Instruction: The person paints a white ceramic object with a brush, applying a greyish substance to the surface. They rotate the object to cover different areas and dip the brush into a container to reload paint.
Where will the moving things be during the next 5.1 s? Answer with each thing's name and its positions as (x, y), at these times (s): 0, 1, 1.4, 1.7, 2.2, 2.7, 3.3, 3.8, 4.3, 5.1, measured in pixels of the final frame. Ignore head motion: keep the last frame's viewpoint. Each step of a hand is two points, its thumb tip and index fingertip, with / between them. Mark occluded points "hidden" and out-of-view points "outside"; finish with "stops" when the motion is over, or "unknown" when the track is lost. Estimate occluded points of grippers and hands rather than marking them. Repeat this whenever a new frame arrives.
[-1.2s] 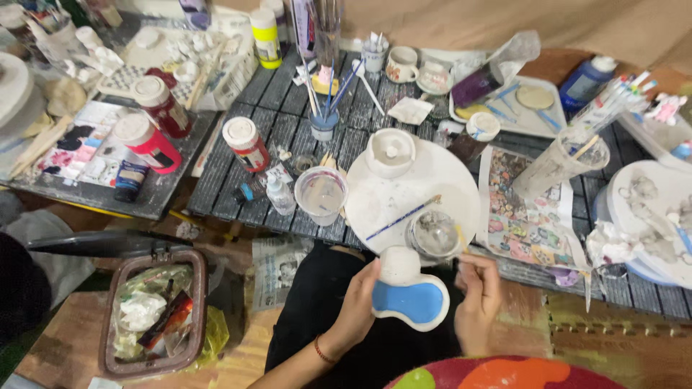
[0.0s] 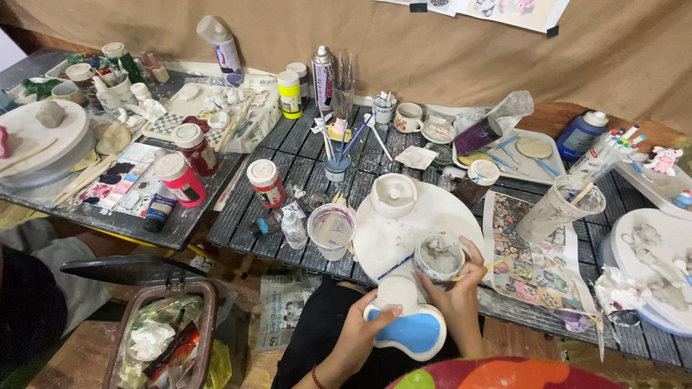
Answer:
white ceramic dish with blue inside: (405, 322) (412, 322) (417, 315) (415, 299) (411, 282) (413, 283) (404, 270) stops
patterned cup of grey clay slip: (439, 259) (443, 266) (471, 274) (475, 281) (479, 295) (475, 290) (434, 310) (427, 308) (428, 321) (431, 323)
yellow brush tool: (479, 269) (484, 274) (503, 301) (510, 307) (516, 324) (513, 318) (489, 324) (478, 339) (478, 343) (491, 338)
left hand: (397, 311)/(401, 295) (404, 322)/(406, 307) (410, 316)/(409, 299) (412, 305)/(408, 284) (417, 299)/(365, 244) (402, 282)/(394, 257) (442, 346)/(418, 277) (434, 339)/(425, 282) (437, 352)/(428, 291) (435, 363)/(431, 290)
right hand: (417, 273)/(459, 263) (424, 280)/(467, 269) (445, 285)/(489, 290) (450, 292)/(495, 302) (451, 302)/(495, 316) (446, 300)/(496, 310) (429, 328)/(470, 330) (506, 352)/(487, 344) (491, 339)/(478, 343) (524, 325)/(499, 340)

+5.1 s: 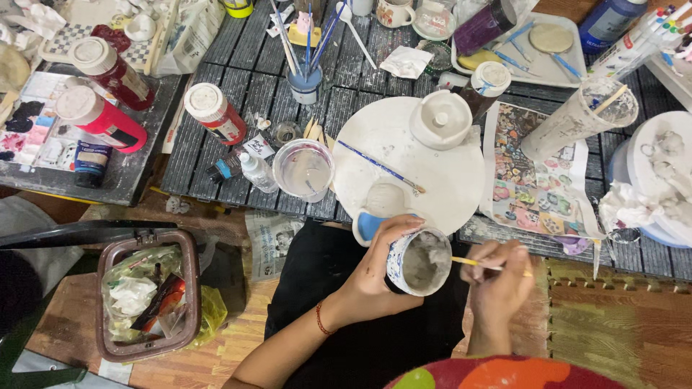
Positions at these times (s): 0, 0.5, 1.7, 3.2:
patterned cup of grey clay slip: (418, 261) (421, 258) (407, 133) (398, 126)
yellow brush tool: (482, 264) (461, 272) (520, 218) (483, 257)
left hand: (423, 298)/(418, 225) (427, 291)/(420, 225) (420, 161)/(389, 106) (428, 206)/(434, 194)
right hand: (519, 249)/(491, 264) (472, 259)/(462, 263) (557, 224)/(531, 224) (520, 279)/(495, 263)

